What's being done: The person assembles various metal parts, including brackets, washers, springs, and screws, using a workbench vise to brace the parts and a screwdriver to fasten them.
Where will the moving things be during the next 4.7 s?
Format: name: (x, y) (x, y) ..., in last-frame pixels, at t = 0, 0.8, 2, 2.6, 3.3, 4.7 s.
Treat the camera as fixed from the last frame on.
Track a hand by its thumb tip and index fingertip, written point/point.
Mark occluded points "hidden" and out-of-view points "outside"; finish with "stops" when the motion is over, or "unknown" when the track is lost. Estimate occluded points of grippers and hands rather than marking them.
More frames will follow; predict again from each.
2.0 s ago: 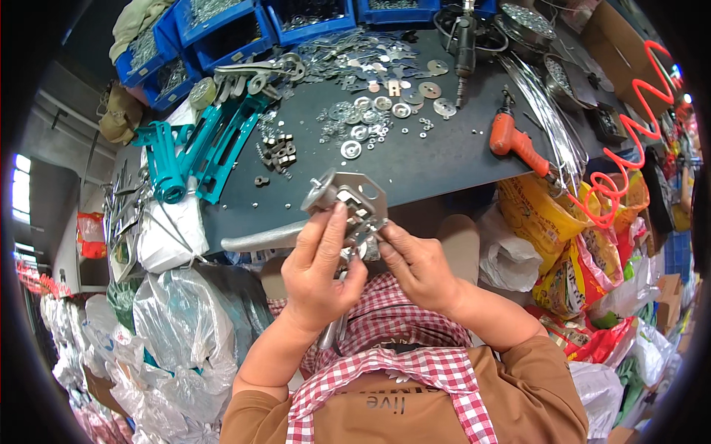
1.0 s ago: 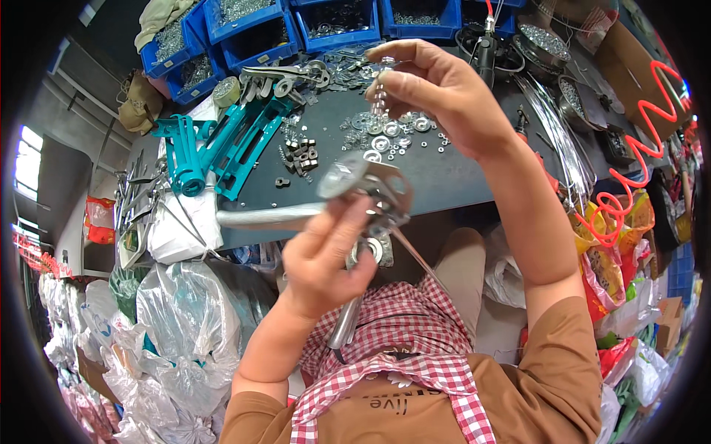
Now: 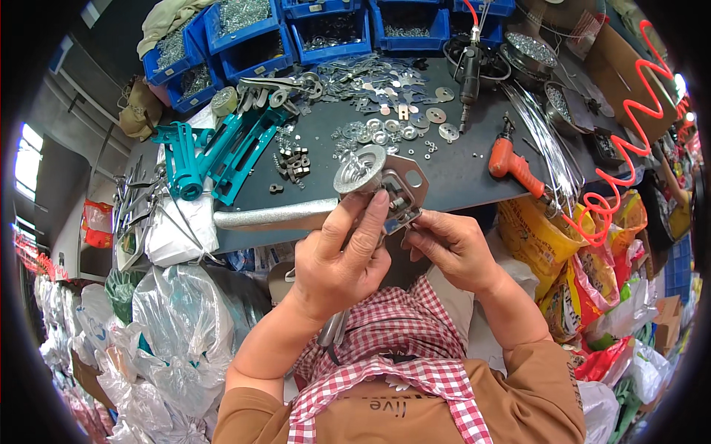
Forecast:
metal bracket and rod assembly with handle: (383, 196) (127, 200) (141, 199) stops
stainless steel bowl: (478, 62) (478, 62) (478, 62) (478, 62) (477, 63) (481, 38)
pile of black plastic washers: (478, 61) (478, 61) (478, 61) (478, 61) (478, 63) (453, 84)
left hand: (367, 242)/(379, 197) (130, 210)/(124, 187) (188, 206)/(182, 189) (356, 244)/(350, 215) (373, 254)/(376, 239) (369, 256)/(374, 244)
right hand: (410, 240)/(403, 217) (441, 239)/(437, 216) (563, 183)/(564, 184) (538, 143)/(538, 139) (494, 80)/(487, 76) (505, 53)/(506, 32)

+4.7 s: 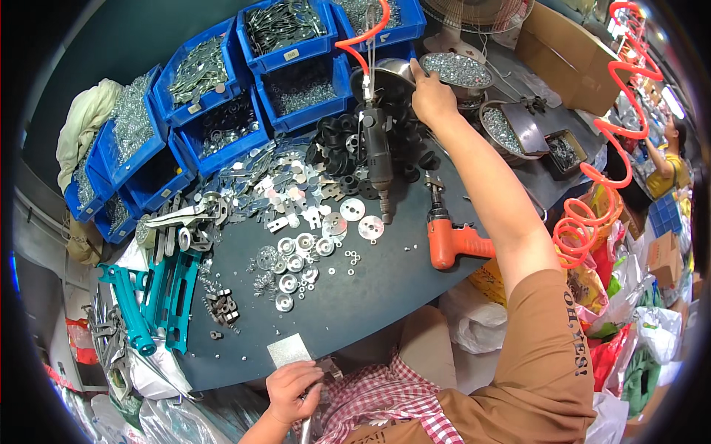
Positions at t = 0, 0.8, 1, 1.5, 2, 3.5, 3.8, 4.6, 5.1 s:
stainless steel bowl: (387, 82) (430, 77) (451, 85) (474, 376) (490, 384) hidden hidden hidden hidden
left hand: (318, 385)/(319, 376) (318, 381)/(318, 373) (318, 379)/(317, 371) (309, 357)/(309, 354) (325, 346)/(308, 336) outside/(539, 433) (513, 381)/(501, 377) outside outside
right hand: (421, 91)/(417, 61) (462, 94)/(472, 58) (485, 108)/(501, 77) (472, 388)/(464, 386) (473, 393)/(469, 394) unknown

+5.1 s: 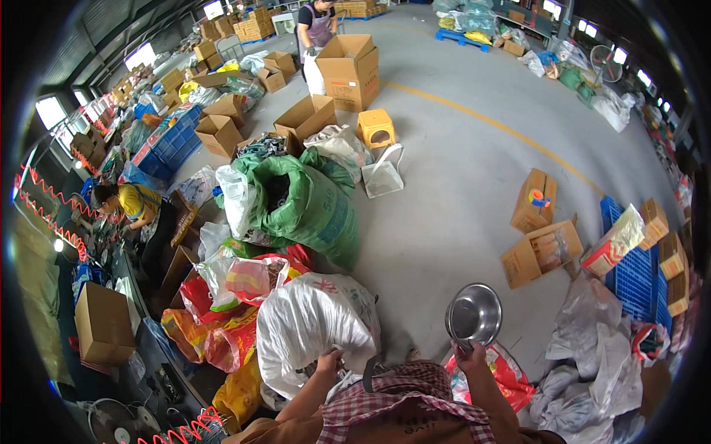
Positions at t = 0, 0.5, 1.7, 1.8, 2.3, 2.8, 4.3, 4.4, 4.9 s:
stainless steel bowl: (473, 316) (523, 253) (434, 61) (430, 55) (400, 42) outside stops
large white woven sack of parts: (318, 331) (340, 313) hidden hidden hidden (412, 10) stops
left hand: (342, 350)/(342, 351) (331, 348)/(333, 349) (379, 197)/(377, 200) (384, 196)/(381, 199) (389, 139)/(389, 141) (425, 144)/(423, 149) (418, 123)/(418, 128) (417, 124)/(416, 130) (424, 121)/(423, 127)
right hand: (473, 339)/(462, 335) (517, 288)/(514, 286) (443, 70)/(443, 71) (439, 63)/(439, 64) (412, 42)/(411, 46) outside stops

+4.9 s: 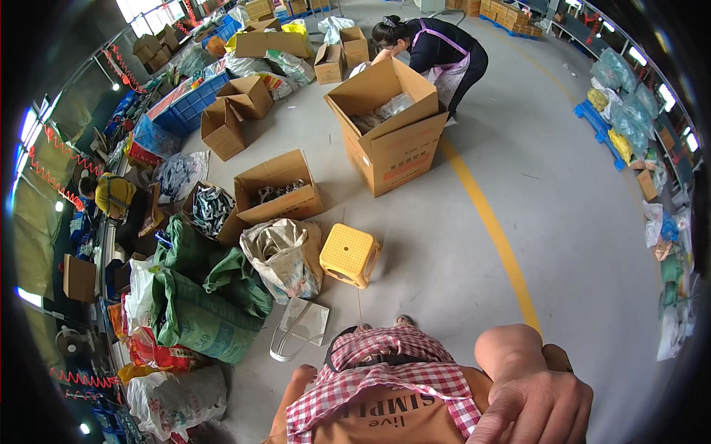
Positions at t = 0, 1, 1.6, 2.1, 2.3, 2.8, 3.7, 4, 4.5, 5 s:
stainless steel bowl: (443, 46) (443, 46) (443, 46) (443, 46) (443, 46) (443, 46) (443, 46) (443, 46) (457, 86) (445, 92)
left hand: (317, 370)/(317, 370) (315, 366)/(314, 365) (313, 365)/(313, 365) (308, 366)/(306, 365) (302, 361)/(302, 361) (302, 358)/(302, 357) (310, 288)/(310, 292) (401, 223)/(400, 221) (394, 253)/(392, 255) (408, 227)/(405, 230)
right hand: outside outside/(534, 425) (536, 438)/(510, 417) (494, 232)/(478, 271) (480, 225)/(466, 263) (477, 229)/(465, 264) (507, 152)/(498, 156) (474, 97)/(468, 107) (462, 103)/(457, 108) (457, 116)/(454, 115)

